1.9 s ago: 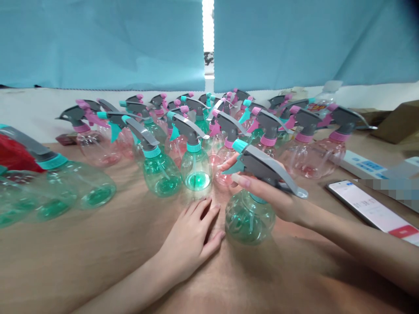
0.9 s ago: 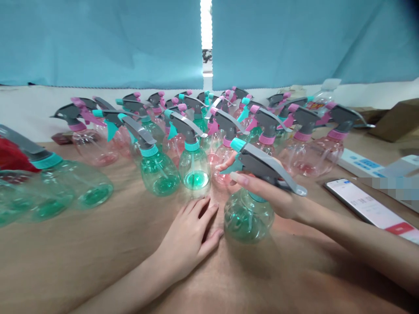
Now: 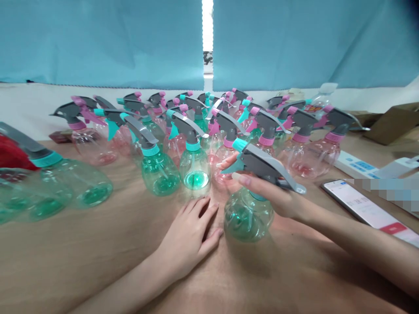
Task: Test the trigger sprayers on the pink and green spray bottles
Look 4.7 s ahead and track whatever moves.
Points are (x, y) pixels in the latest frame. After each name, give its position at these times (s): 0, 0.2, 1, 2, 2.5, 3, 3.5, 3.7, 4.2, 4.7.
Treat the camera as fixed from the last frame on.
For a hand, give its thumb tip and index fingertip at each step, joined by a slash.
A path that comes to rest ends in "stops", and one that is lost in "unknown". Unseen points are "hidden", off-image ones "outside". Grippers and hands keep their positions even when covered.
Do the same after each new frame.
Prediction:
right hand: (235, 180)/(228, 170) (236, 180)/(229, 168) (236, 180)/(228, 167) (235, 180)/(229, 169) (234, 178)/(232, 177) (238, 178)/(256, 186) (235, 180)/(229, 171) stops

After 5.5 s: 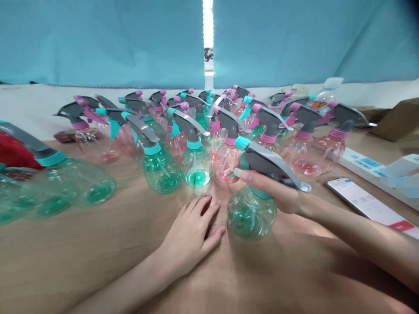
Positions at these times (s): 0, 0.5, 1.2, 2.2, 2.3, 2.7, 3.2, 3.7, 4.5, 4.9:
green spray bottle with teal trigger: (254, 201) (255, 201) (253, 201) (254, 201) (253, 201) (254, 202) (254, 201) (256, 202) (253, 206) (207, 235)
left hand: (222, 226)/(223, 205) (221, 227)/(222, 205) (220, 227)/(221, 206) (221, 227)/(221, 206) (221, 226)/(222, 205) (221, 227)/(223, 206) (220, 226)/(223, 205) (221, 226)/(222, 206) (233, 244)/(228, 206) (218, 261)/(198, 209)
right hand: (236, 175)/(243, 178) (238, 176)/(236, 172) (237, 175)/(237, 175) (235, 176)/(231, 166) (235, 178)/(231, 167) (241, 187)/(226, 170) (241, 187)/(228, 162) (250, 188)/(237, 174) (246, 192)/(227, 168) (188, 217)/(169, 197)

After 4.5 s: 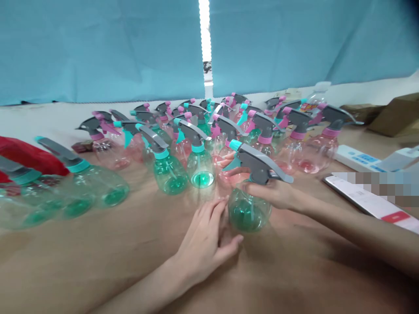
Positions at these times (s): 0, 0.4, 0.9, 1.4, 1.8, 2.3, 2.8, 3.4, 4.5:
green spray bottle with teal trigger: (251, 198) (213, 223) (120, 241) (127, 192) (133, 182) (133, 178) (134, 171) stops
green spray bottle with teal trigger: (168, 168) (168, 168) (168, 168) (168, 168) (167, 173) (171, 172) (168, 180) (205, 221) (252, 204)
left hand: (237, 236)/(230, 202) (223, 249)/(204, 203) (138, 246)/(115, 219) (130, 199)/(115, 186) (137, 187)/(121, 173) (136, 184)/(120, 168) (136, 198)/(121, 173) (215, 257)/(198, 204) (245, 241)/(237, 190)
right hand: (245, 187)/(227, 167) (196, 208)/(180, 191) (52, 258)/(67, 211) (122, 152)/(130, 138) (131, 146)/(142, 123) (150, 147)/(146, 128) (143, 153)/(139, 134) (190, 244)/(185, 170) (236, 182)/(236, 172)

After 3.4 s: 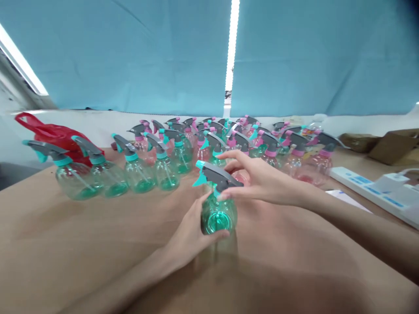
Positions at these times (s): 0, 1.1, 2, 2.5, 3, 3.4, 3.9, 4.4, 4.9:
green spray bottle with teal trigger: (219, 209) (258, 200) (263, 196) (260, 195) (260, 194) (260, 195) (260, 194) (260, 195) (263, 196)
left hand: (227, 231)/(217, 191) (250, 229)/(246, 188) (236, 216)/(235, 196) stops
right hand: (220, 200)/(215, 161) (248, 174)/(249, 168) (250, 167)/(258, 169) (247, 170)/(247, 163) (248, 170)/(247, 163) (247, 170)/(246, 163) (248, 170)/(249, 166) (248, 169)/(250, 176) (251, 167)/(261, 171)

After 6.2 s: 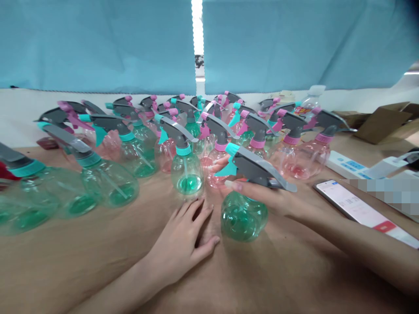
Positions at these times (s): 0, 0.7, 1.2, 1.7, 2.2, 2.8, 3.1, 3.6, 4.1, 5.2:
right hand: (226, 186)/(217, 169) (225, 186)/(210, 167) (225, 181)/(226, 182) (224, 186)/(224, 189) (223, 191)/(215, 178) (221, 191)/(224, 187) (223, 191)/(216, 177) (222, 189)/(225, 188) (222, 189)/(222, 178) (223, 190)/(211, 165)

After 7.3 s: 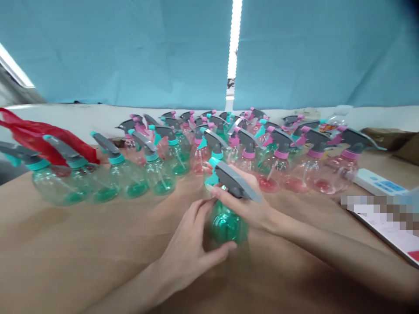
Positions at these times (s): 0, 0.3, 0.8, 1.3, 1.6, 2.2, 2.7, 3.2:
green spray bottle with teal trigger: (229, 212) (178, 210) (184, 179) (187, 171) stops
pale green spray bottle with teal trigger: (217, 155) (217, 155) (217, 155) (210, 169) (212, 174) (230, 222) (274, 232) (271, 213)
left hand: (230, 240)/(219, 198) (188, 219)/(178, 196) (191, 184)/(177, 171) (191, 177)/(178, 161) (191, 176)/(177, 162) (243, 248)/(228, 199) (284, 267)/(266, 210) (252, 247)/(245, 198)
right hand: (211, 190)/(212, 185) (153, 201)/(164, 188) (200, 143)/(200, 134) (209, 146)/(204, 133) (211, 150)/(207, 136) (224, 203)/(224, 180) (257, 210)/(248, 191) (256, 184)/(251, 178)

